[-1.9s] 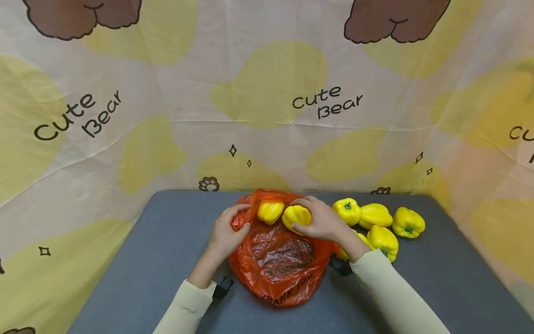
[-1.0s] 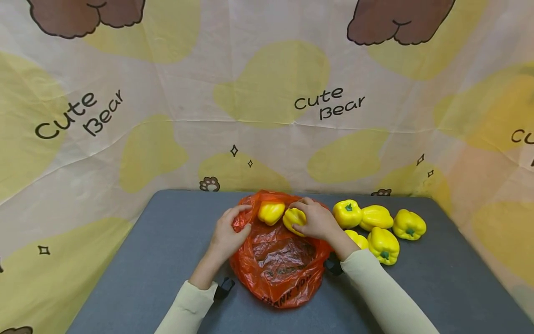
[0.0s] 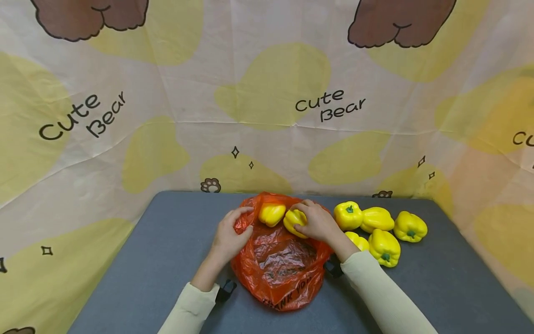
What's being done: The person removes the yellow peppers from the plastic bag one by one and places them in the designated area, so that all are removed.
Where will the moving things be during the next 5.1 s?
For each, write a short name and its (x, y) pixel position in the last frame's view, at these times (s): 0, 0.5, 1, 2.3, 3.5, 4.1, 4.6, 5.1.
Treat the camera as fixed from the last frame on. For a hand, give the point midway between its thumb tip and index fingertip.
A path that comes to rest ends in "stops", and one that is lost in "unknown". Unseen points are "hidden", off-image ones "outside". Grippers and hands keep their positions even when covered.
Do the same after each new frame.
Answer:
yellow bell pepper: (297, 222) (296, 224) (295, 224) (322, 217) (377, 215) (400, 222) (414, 234) (416, 241)
right hand: (289, 219) (289, 219) (290, 218) (322, 210) (381, 206) (404, 213) (418, 225) (419, 231)

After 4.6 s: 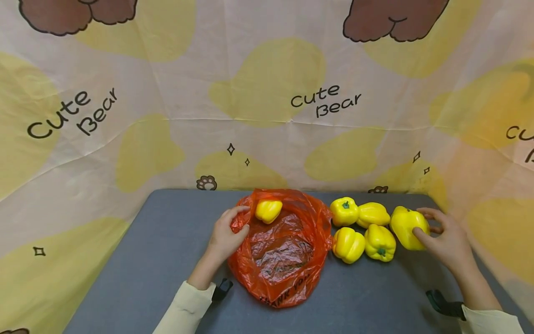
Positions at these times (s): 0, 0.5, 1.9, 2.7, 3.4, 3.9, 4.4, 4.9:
yellow bell pepper: (410, 229) (411, 236) (410, 251) stops
right hand: (413, 220) (414, 227) (414, 242) (401, 222) (343, 216) (306, 212) (281, 212) (269, 212)

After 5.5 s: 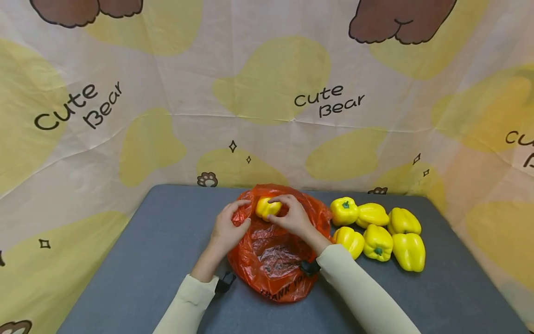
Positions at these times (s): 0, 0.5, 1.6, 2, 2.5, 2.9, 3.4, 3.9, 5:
yellow bell pepper: (269, 208) (269, 206) (268, 207) (269, 206) (270, 207) (271, 208) (268, 208) (270, 207) (295, 214)
right hand: (265, 210) (264, 209) (262, 207) (262, 207) (263, 208) (264, 209) (262, 208) (264, 206) (291, 216)

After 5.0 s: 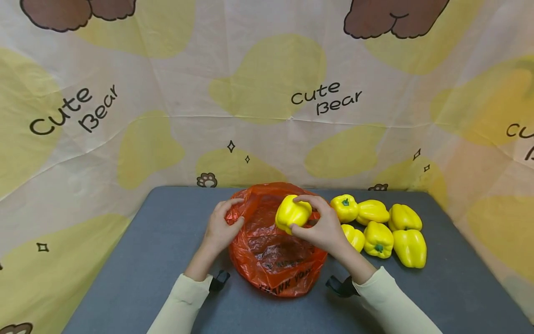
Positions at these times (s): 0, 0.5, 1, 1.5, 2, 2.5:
yellow bell pepper: (293, 213) (312, 226) (328, 243) (339, 259) (337, 269) (337, 271)
right hand: (289, 215) (310, 226) (329, 244) (338, 259) (334, 269) (334, 271)

